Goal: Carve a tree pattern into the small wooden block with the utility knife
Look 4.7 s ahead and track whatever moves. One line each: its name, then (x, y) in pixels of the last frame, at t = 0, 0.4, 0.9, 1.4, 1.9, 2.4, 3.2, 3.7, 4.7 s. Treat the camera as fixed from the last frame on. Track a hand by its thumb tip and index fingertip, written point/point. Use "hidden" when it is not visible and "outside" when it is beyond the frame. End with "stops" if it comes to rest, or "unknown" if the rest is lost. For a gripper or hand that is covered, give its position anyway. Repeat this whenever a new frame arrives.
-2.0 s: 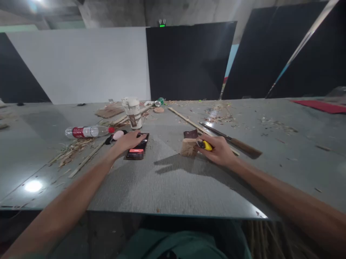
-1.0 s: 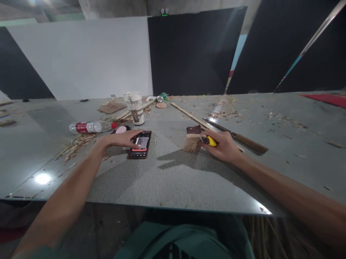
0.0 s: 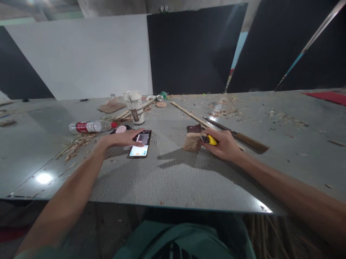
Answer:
small carved wooden block: (192, 142) (192, 141) (197, 140) (201, 138) stops
yellow and black utility knife: (210, 140) (210, 139) (215, 138) (218, 137) stops
left hand: (144, 145)/(146, 129) (147, 146)/(145, 128) (147, 147)/(144, 128) (145, 148)/(144, 130) (137, 142)/(141, 130) (138, 144)/(141, 131) (144, 137)/(142, 126) (148, 141)/(143, 125) (146, 138)/(142, 125)
right hand: (199, 143)/(201, 140) (200, 143)/(201, 140) (204, 139)/(204, 138) (207, 138)/(205, 136) (206, 138)/(206, 135) unknown

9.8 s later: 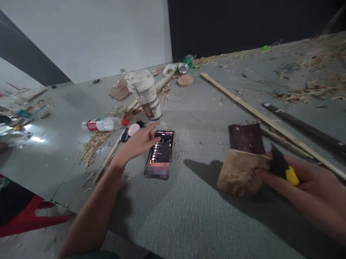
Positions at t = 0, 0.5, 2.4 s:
left hand: (160, 138)/(160, 124) (159, 137)/(160, 125) (162, 162)/(163, 127)
right hand: (253, 171)/(248, 165) (253, 172)/(251, 170) (254, 172)/(260, 173)

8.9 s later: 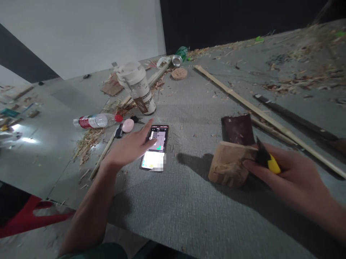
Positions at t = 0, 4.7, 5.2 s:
left hand: (157, 138)/(152, 120) (160, 150)/(158, 123) (159, 153)/(160, 125)

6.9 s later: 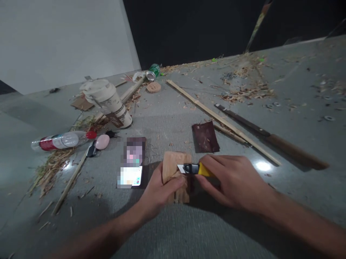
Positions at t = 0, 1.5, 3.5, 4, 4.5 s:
small carved wooden block: (176, 176) (170, 172) (195, 188) stops
yellow and black utility knife: (197, 169) (200, 160) (208, 155) stops
left hand: (185, 176)/(180, 164) (179, 169)/(176, 154) unknown
right hand: (197, 174)/(206, 174) (199, 166)/(209, 165) (193, 166)/(194, 163) stops

